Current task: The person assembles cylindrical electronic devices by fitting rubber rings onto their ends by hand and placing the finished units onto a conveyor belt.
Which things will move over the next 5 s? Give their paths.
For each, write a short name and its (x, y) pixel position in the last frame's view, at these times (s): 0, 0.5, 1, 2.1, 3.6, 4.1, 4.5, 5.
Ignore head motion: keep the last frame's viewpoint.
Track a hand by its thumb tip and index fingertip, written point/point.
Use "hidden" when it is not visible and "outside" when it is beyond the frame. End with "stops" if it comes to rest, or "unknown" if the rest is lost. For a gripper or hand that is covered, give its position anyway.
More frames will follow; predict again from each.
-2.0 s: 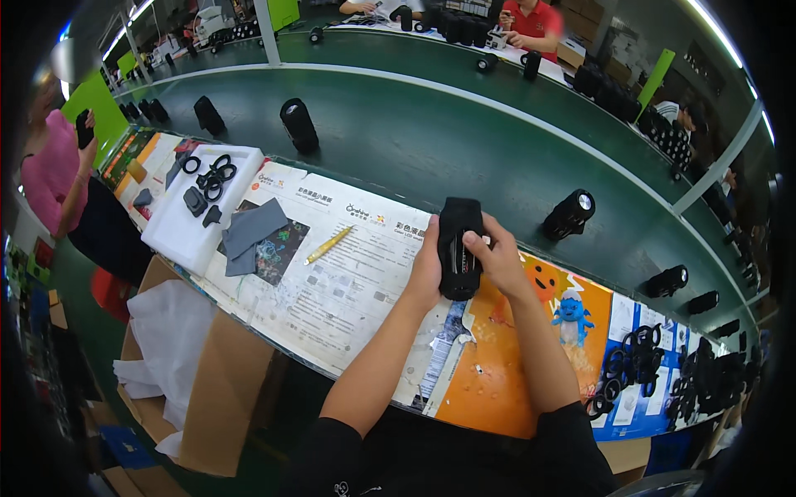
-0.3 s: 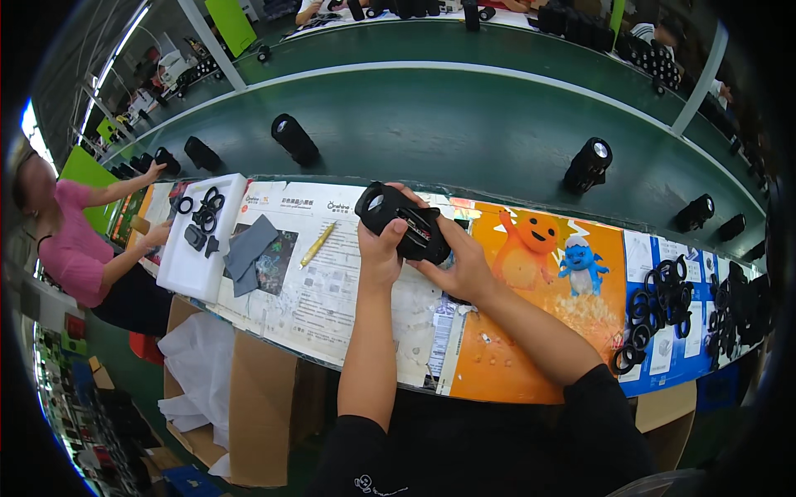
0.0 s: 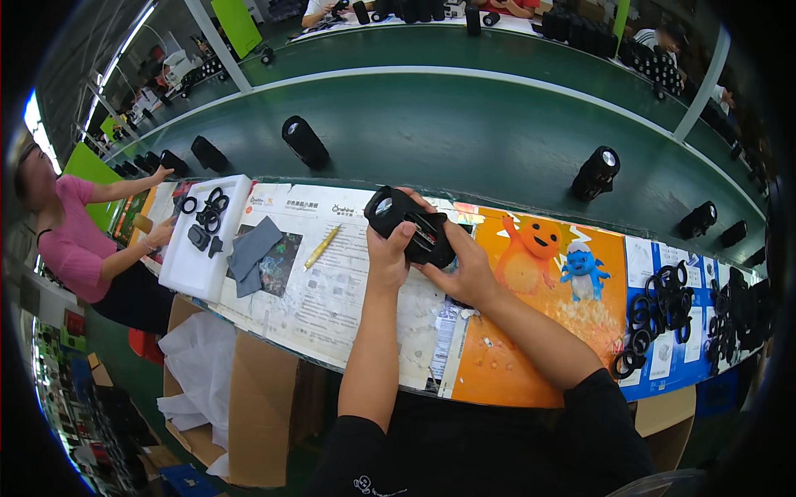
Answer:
black cylindrical speaker: (409, 227) (421, 231) (441, 243) (432, 222) (460, 234) (463, 239) (470, 245) (449, 229)
black rubber ring: hidden hidden hidden (478, 251) (471, 215) (475, 224) hidden hidden
left hand: (413, 224)/(407, 191) (383, 202)/(392, 191) (423, 205)/(416, 192) (442, 216)/(432, 202) (480, 246)/(465, 214) (490, 251)/(475, 216) (492, 253)/(478, 221) (426, 202)/(449, 205)
right hand: (420, 266)/(438, 220) (418, 258)/(432, 220) (659, 258)/(656, 242) (505, 265)/(492, 252) (493, 239)/(463, 220) (495, 235)/(469, 221) (437, 203)/(435, 217) (567, 479)/outside

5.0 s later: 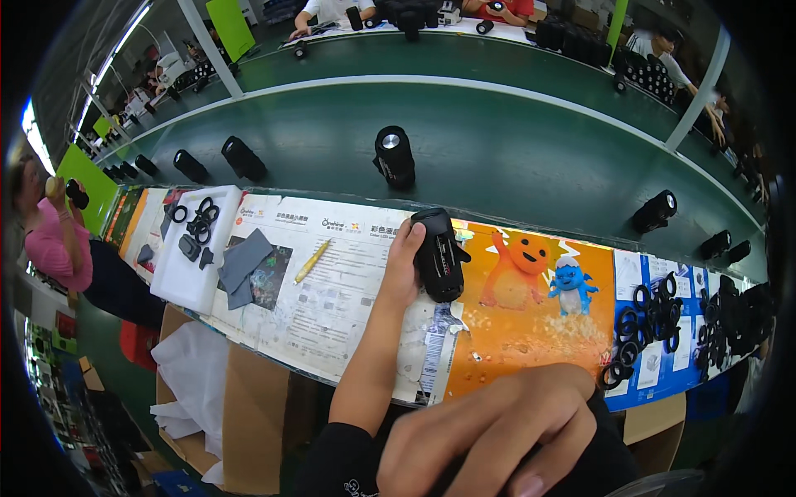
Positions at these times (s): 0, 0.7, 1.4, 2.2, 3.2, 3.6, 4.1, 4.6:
black cylindrical speaker: (438, 255) (424, 249) (510, 201) (633, 212) stops
black cylindrical speaker: (394, 158) (394, 158) (394, 158) (432, 164) (442, 259) (443, 264) (462, 267) (460, 271)
left hand: (416, 219)/(439, 220) (392, 227)/(414, 213) (460, 248)/(446, 213) (448, 237)/(448, 228) (433, 250)/(441, 220) (426, 255)/(430, 221) (436, 270)/(456, 230) (456, 277)/(465, 242)
right hand: outside (485, 246)/(466, 242) (526, 190)/(537, 162) (446, 165)/(465, 124) (449, 301)/(459, 254) (444, 309)/(468, 257) (446, 315)/(476, 266) (444, 317)/(474, 268)

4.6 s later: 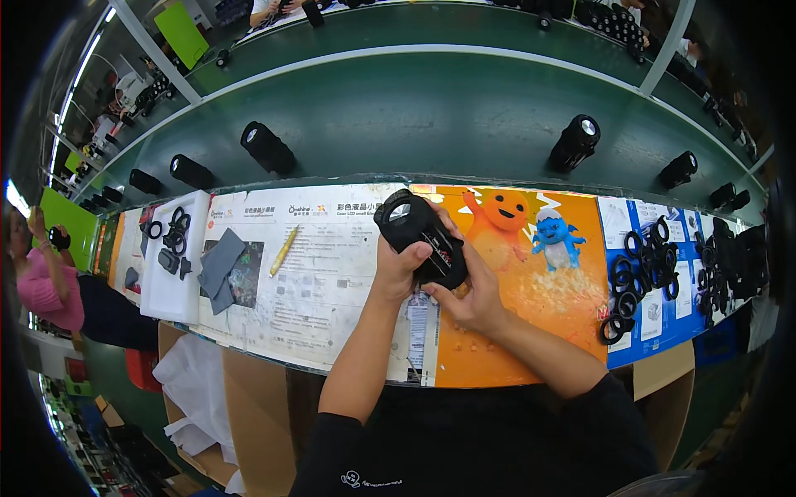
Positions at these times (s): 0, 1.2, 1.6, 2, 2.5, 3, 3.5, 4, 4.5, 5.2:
black cylindrical speaker: (420, 240) (423, 234) (420, 233) (416, 235) (417, 235) (425, 238) (432, 244) (426, 246) (434, 243) (392, 236)
black rubber ring: hidden (645, 256) (606, 228) (505, 237) (473, 200) (456, 183) (440, 207) (444, 214) (442, 211) hidden
left hand: (426, 246)/(434, 207) (397, 212)/(402, 186) (380, 202)/(417, 185) (408, 208)/(419, 189) (420, 213)/(424, 193) (411, 221)/(440, 202) (437, 231)/(449, 203) (464, 234)/(456, 200) (467, 237)/(455, 203) (386, 215)/(400, 183)
right hand: (426, 289)/(450, 233) (648, 257)/(648, 248) (619, 231)/(627, 226) (510, 249)/(513, 233) (486, 214)/(484, 206) (468, 181)/(459, 186) (454, 210)/(449, 205) (467, 226)/(437, 202) (459, 210)/(430, 202) (440, 233)/(431, 206)

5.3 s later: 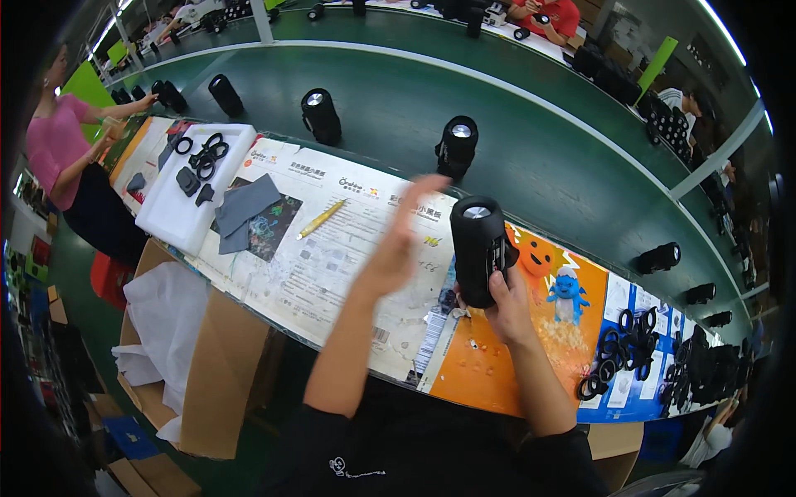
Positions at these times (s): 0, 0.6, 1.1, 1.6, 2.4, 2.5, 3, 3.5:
black cylindrical speaker: (479, 251) (482, 267) (481, 292) (498, 293) (579, 202) (580, 204) (676, 250) (676, 250)
gray rectangular cloth: (247, 204) (313, 172) (481, 251) (485, 255) (365, 227) (354, 237) stops
left hand: (409, 214)/(421, 184) (304, 196)/(300, 194) (474, 258)/(484, 232) (467, 259)/(488, 247) (365, 220)/(365, 202) (372, 214)/(366, 175) (203, 333)/(134, 347) (221, 416)/(158, 437)
right hand: (490, 270)/(475, 247) (486, 280)/(477, 265) (479, 297)/(472, 267) (481, 307)/(482, 264) (578, 221)/(581, 183) (585, 219)/(582, 180) (633, 196)/(634, 182) (697, 462)/(694, 450)

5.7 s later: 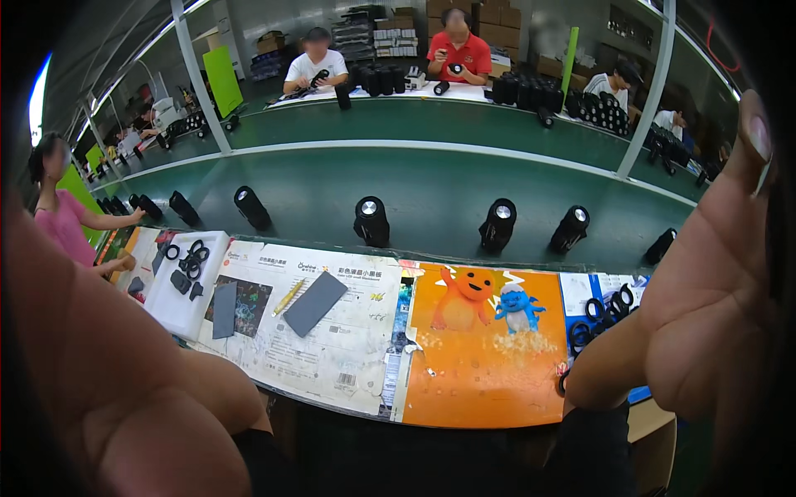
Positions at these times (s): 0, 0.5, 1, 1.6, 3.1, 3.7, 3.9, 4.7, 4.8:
black cylindrical speaker: (498, 226) (498, 226) (498, 226) (523, 229) (438, 310) (412, 299) stops
left hand: (430, 446)/(423, 416) (118, 461)/(101, 446) (561, 465)/(602, 439) (350, 383)/(315, 302) (428, 280)/(450, 272) (403, 272)/(403, 263) (407, 284)/(415, 265) (407, 280)/(418, 273) (408, 277)/(420, 268)

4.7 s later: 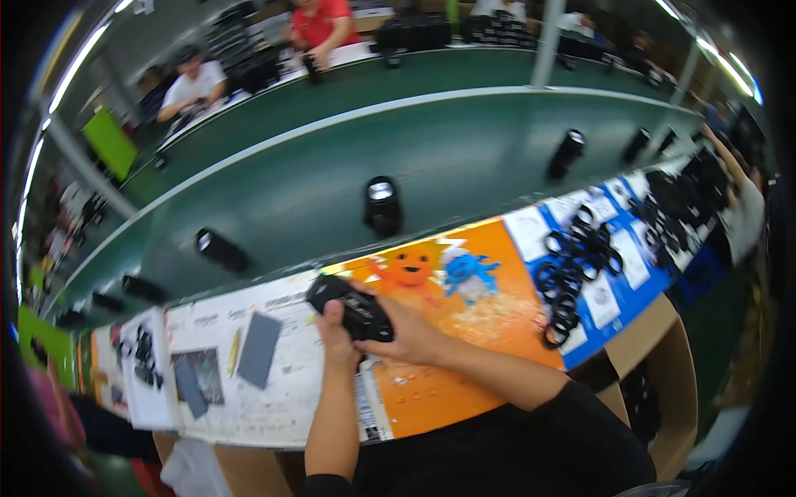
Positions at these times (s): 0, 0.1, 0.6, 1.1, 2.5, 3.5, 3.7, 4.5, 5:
black cylindrical speaker: (351, 309) (352, 306) (354, 310) (335, 316) (344, 322) (373, 322) (371, 321) (250, 234) (261, 235)
black cylindrical speaker: (383, 206) (383, 206) (383, 206) (383, 206) (383, 206) (383, 206) (383, 206) (479, 196) (382, 319)
black rubber ring: hidden hidden hidden (575, 195) (372, 280) hidden hidden hidden hidden
left hand: (333, 302)/(346, 282) (331, 299)/(345, 277) (337, 298)/(343, 281) (333, 286)/(350, 269) (394, 302)/(381, 273) (409, 334)/(383, 293) (394, 340)/(355, 307) (254, 239)/(232, 211) (381, 323)/(383, 286)
right hand: (363, 346)/(363, 289) (359, 342)/(363, 290) (494, 231)/(484, 218) (583, 192)/(583, 182) (399, 294)/(363, 286) (337, 282)/(340, 296) (405, 205)/(399, 195) (464, 210)/(485, 166) (382, 323)/(397, 259)

